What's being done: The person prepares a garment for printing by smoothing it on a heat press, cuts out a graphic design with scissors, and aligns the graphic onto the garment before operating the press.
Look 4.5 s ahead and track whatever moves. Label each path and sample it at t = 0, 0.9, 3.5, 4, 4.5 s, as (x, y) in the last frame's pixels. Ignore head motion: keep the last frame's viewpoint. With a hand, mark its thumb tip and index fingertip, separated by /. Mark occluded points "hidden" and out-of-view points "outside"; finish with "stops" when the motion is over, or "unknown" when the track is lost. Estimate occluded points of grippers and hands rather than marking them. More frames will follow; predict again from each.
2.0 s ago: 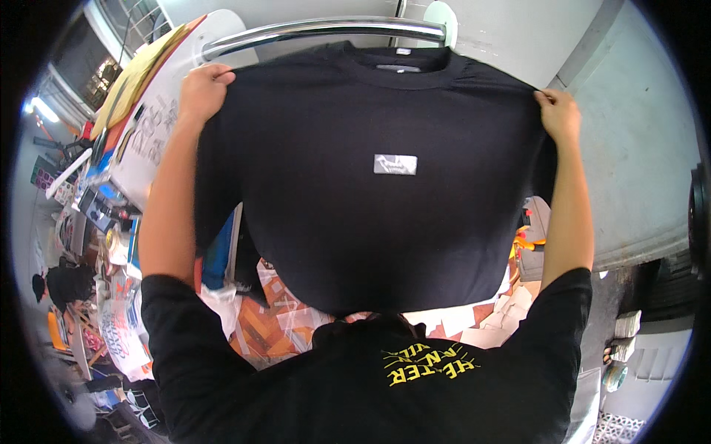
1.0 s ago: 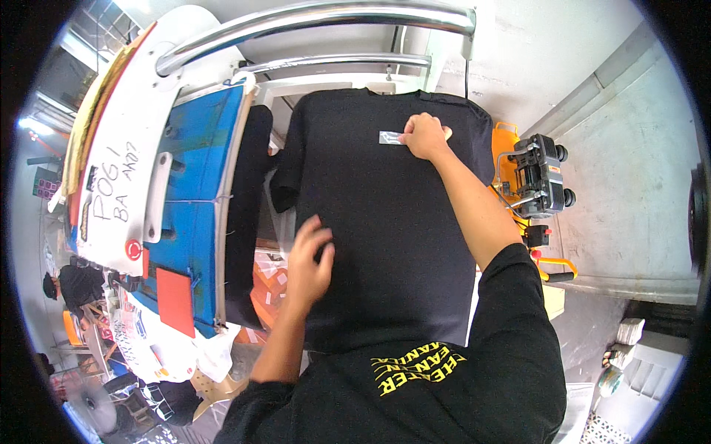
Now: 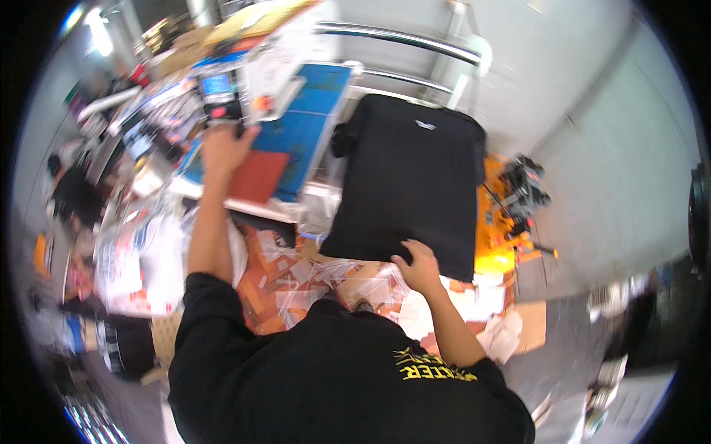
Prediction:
black T-shirt with car graphic: (293, 175) (293, 175) (330, 82) (303, 18) (312, 181)
blue and white heat press head: (272, 111) (415, 127) (433, 139) stops
left hand: (256, 129)/(236, 128) (182, 207)/(183, 205) (182, 7)/(183, 7) (143, 23)/(152, 19) (204, 179)/(203, 184)
right hand: (393, 260)/(402, 242) (463, 122)/(497, 136) outside unknown

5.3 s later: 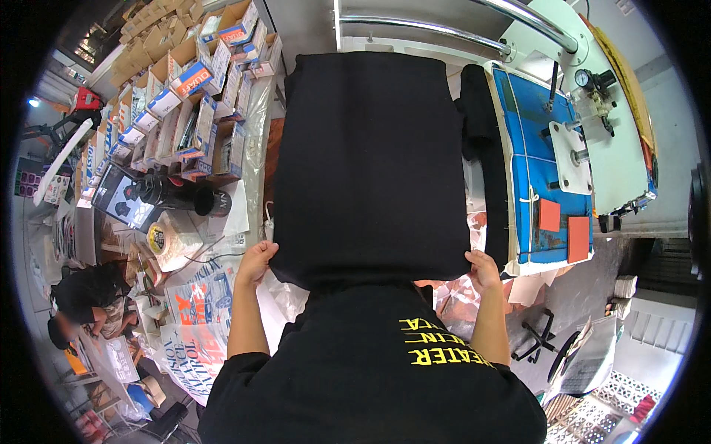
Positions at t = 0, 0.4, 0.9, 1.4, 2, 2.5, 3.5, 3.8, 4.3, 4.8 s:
black T-shirt with car graphic: (370, 166) (372, 153) (370, 157) (365, 172) (377, 169) (378, 157) (376, 151) (377, 155) (375, 158) (376, 161)
left hand: (272, 241)/(274, 242) (382, 129)/(382, 109) (302, 108)/(291, 94) (282, 225)/(280, 234) (290, 237)/(286, 241) (345, 108)/(333, 88) (366, 76)/(367, 69) (323, 71)/(324, 67) (288, 83)/(287, 88) (298, 85)/(301, 92)
right hand: (468, 250)/(467, 252) (387, 122)/(394, 102) (446, 125)/(455, 114) (475, 224)/(468, 222) (482, 227)/(477, 228) (434, 106)/(448, 96) (379, 79)/(387, 72) (427, 76)/(432, 75) (463, 90)/(463, 99) (460, 97)/(455, 103)

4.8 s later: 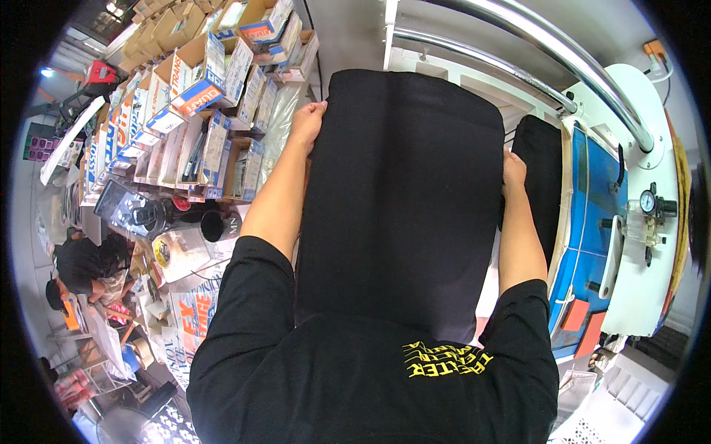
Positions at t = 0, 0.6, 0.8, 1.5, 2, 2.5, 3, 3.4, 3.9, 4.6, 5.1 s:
black T-shirt with car graphic: (400, 200) (394, 200) (399, 205) (393, 225) (386, 223) (401, 238) stops
'Precision Balance Control' transfer sheet: (189, 381) (189, 381) (189, 381) (189, 381) (189, 381) (189, 381) (201, 400) (282, 394) (424, 207) (393, 224) (395, 238)
black-handled scissors: hidden hidden hidden hidden hidden hidden hidden hidden (572, 326) (417, 323) (427, 315)
left hand: (324, 103)/(327, 110) (310, 104)/(310, 108) (307, 155)/(300, 144) (274, 273)/(281, 268) (287, 275)/(295, 275) (225, 333)/(202, 327) (194, 372)/(182, 364) (278, 371)/(263, 349) (317, 232)/(306, 207) (412, 252)/(414, 224) (417, 286)/(426, 282)
right hand: (504, 146)/(497, 149) (498, 142)/(496, 149) (498, 199)/(498, 192) (481, 305)/(477, 299) (486, 298)/(478, 293) (665, 269)/(668, 261) (579, 222)/(585, 215) (685, 262)/(693, 257) (565, 334)/(576, 315) (409, 338)/(411, 321) (420, 326)/(419, 312)

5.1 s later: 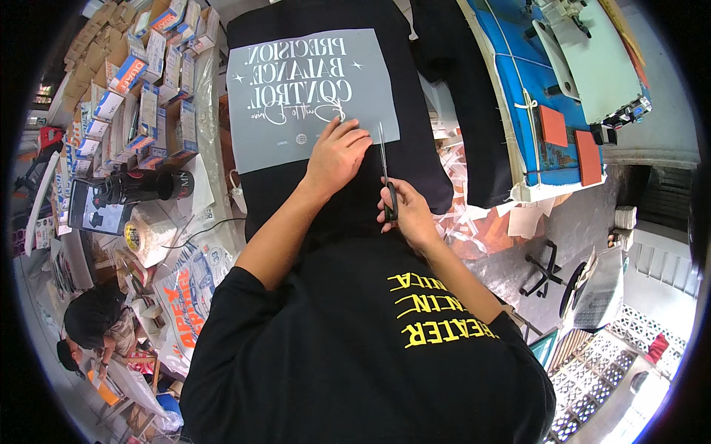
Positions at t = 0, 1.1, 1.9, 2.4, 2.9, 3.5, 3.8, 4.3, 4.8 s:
'Precision Balance Control' transfer sheet: (311, 98) (311, 114) (293, 102) (293, 114) (280, 121) (286, 89) (287, 94) (289, 98) (287, 105)
black-handled scissors: (387, 178) (384, 137) (407, 188) (384, 172) (398, 168) (366, 171) (368, 170) (368, 166) (370, 161)
left hand: (363, 150)/(369, 140) (368, 158)/(376, 151) (289, 131)/(281, 104) (346, 156)/(337, 117) (309, 143)/(295, 122) (345, 146)/(352, 127) (347, 141)/(354, 134) (348, 144)/(355, 138) (348, 150)/(356, 142)
right hand: (382, 189)/(381, 182) (388, 146)/(377, 144) (409, 203)/(402, 196) (380, 179)/(376, 176) (398, 180)/(392, 177) (361, 183)/(361, 178) (362, 183)/(363, 179) (361, 176)/(362, 174) (364, 170)/(364, 171)

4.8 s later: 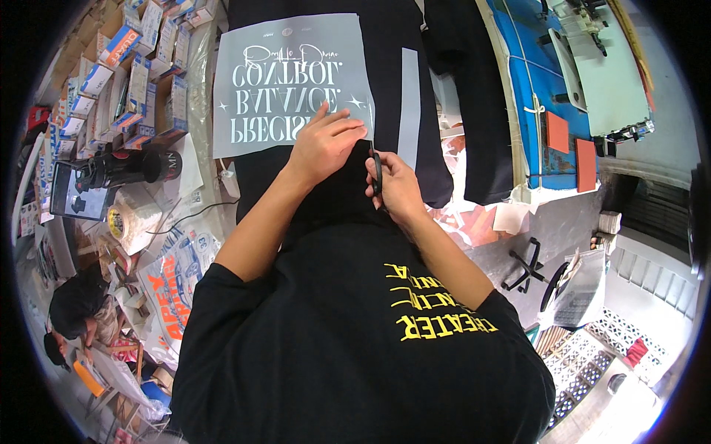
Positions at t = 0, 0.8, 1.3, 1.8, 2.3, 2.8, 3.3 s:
'Precision Balance Control' transfer sheet: (292, 85) (285, 122) (303, 106) (292, 82) (293, 85) (294, 90) (289, 101)
black-handled scissors: (373, 150) (368, 105) (434, 115) (362, 174) (363, 165) (366, 161) (366, 140)
wide strip of transfer film: (409, 111) (409, 111) (437, 83) hidden hidden hidden hidden
thin strip of transfer film: hidden (372, 166) (418, 164) (436, 159) stops
left hand: (352, 137)/(362, 130) (346, 185)/(356, 177) (318, 132)/(283, 105) (320, 113)/(311, 82) (341, 136)/(348, 131) (345, 141)/(350, 136) (343, 148)/(352, 143)
right hand: (368, 159)/(366, 159) (366, 110)/(360, 111) (421, 129)/(429, 118) (358, 194)/(359, 183) (357, 181)/(360, 173) (360, 174)/(360, 168) (359, 149)/(356, 151)

